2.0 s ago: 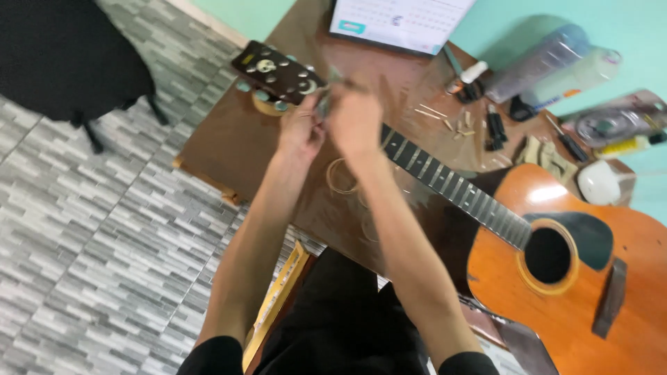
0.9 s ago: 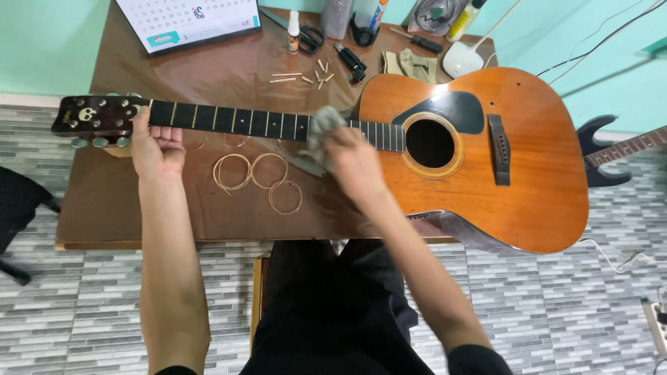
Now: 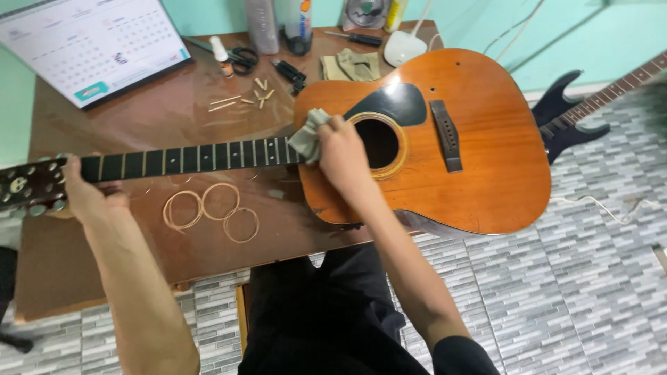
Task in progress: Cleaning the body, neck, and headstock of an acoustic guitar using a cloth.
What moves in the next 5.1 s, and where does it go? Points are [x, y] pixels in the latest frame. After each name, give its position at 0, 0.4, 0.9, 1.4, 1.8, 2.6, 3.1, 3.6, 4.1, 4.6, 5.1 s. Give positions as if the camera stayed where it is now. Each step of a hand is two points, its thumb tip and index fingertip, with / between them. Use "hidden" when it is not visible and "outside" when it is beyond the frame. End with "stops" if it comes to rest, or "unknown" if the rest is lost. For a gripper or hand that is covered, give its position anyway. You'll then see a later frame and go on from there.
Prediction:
pale grey-green cleaning cloth: [308, 135] [367, 186] [311, 167] [329, 131] [359, 91] [286, 115] [376, 88] [384, 77] [391, 96] [305, 111] [294, 102]
left hand: [72, 157]/[84, 161] [45, 158]/[67, 159] [49, 189]/[88, 191] [73, 174]/[76, 162] [76, 177]/[73, 160] [76, 175]/[82, 164] [89, 188]/[96, 171] [78, 184]/[80, 169] [257, 180]/[251, 179] [282, 158]/[279, 171] [285, 164]/[279, 170]
right hand: [330, 142]/[324, 140] [383, 187]/[381, 186] [329, 176]/[329, 176] [335, 163]/[330, 154] [368, 89]/[363, 91] [299, 116]/[295, 120] [386, 96]/[378, 89] [397, 85]/[393, 87] [400, 99]/[396, 100] [317, 123]/[314, 122] [310, 112]/[297, 117]

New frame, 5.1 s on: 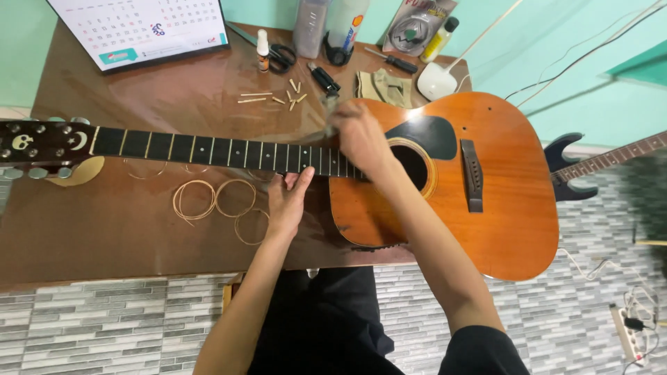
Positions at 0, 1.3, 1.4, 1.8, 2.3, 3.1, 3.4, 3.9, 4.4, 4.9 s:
pale grey-green cleaning cloth: [331, 117] [354, 148] [357, 166] [372, 147] [327, 173] [481, 211] [444, 141] [509, 115] [427, 98] [499, 165]
left hand: [307, 175]/[298, 179] [265, 176]/[285, 172] [279, 178]/[293, 171] [282, 179]/[293, 171] [298, 164]/[291, 165] [349, 215]/[324, 198] [351, 219]/[327, 201] [342, 219]/[324, 199] [338, 218]/[320, 200] [338, 216]/[316, 200]
right hand: [345, 130]/[330, 131] [366, 158]/[357, 161] [364, 184]/[353, 181] [377, 159]/[371, 154] [334, 187]/[325, 185] [475, 217]/[473, 214] [457, 150]/[450, 146] [516, 126]/[514, 122] [433, 104]/[431, 103] [502, 164]/[497, 159]

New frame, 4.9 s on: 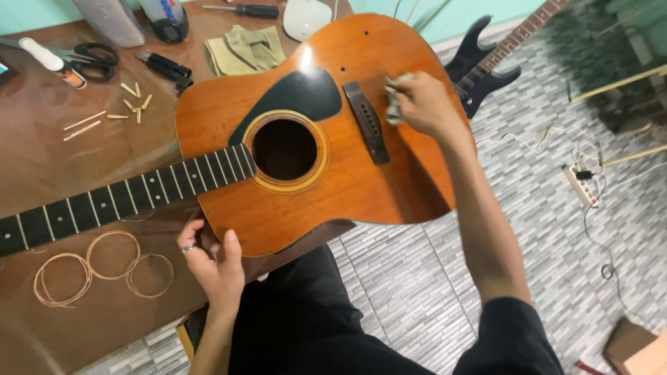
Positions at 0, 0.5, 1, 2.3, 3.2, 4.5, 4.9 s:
pale grey-green cleaning cloth: [395, 99] [388, 164] [318, 214] [276, 235] [361, 197] [214, 226] [206, 252]
left hand: [236, 230]/[204, 224] [230, 230]/[201, 223] [228, 237]/[205, 227] [240, 208]/[229, 211] [225, 301]/[206, 275] [226, 226]/[202, 206] [212, 263]/[219, 235]
right hand: [396, 97]/[392, 92] [385, 162]/[384, 152] [322, 239]/[311, 218] [314, 189]/[321, 185] [335, 235]/[336, 180] [369, 188]/[366, 171] [343, 204]/[336, 189]

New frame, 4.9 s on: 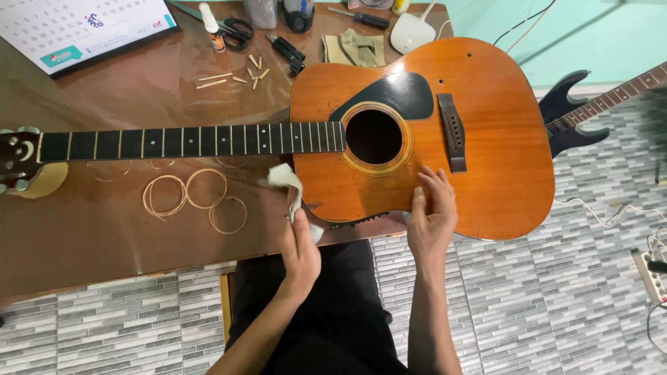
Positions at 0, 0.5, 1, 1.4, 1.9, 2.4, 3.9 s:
pale grey-green cleaning cloth: [292, 196] [388, 84] [290, 87] [391, 64] [530, 83] [465, 191] [454, 69]
left hand: [296, 205]/[304, 186] [346, 165]/[345, 142] [305, 159]/[292, 149] [310, 159]/[291, 148] [316, 164]/[291, 146] [321, 164]/[293, 148] [311, 164]/[295, 143]
right hand: [419, 189]/[416, 174] [399, 85]/[401, 77] [283, 89]/[308, 102] [383, 50]/[403, 74] [516, 89]/[538, 80] [403, 204]/[459, 185] [450, 84]/[449, 66]

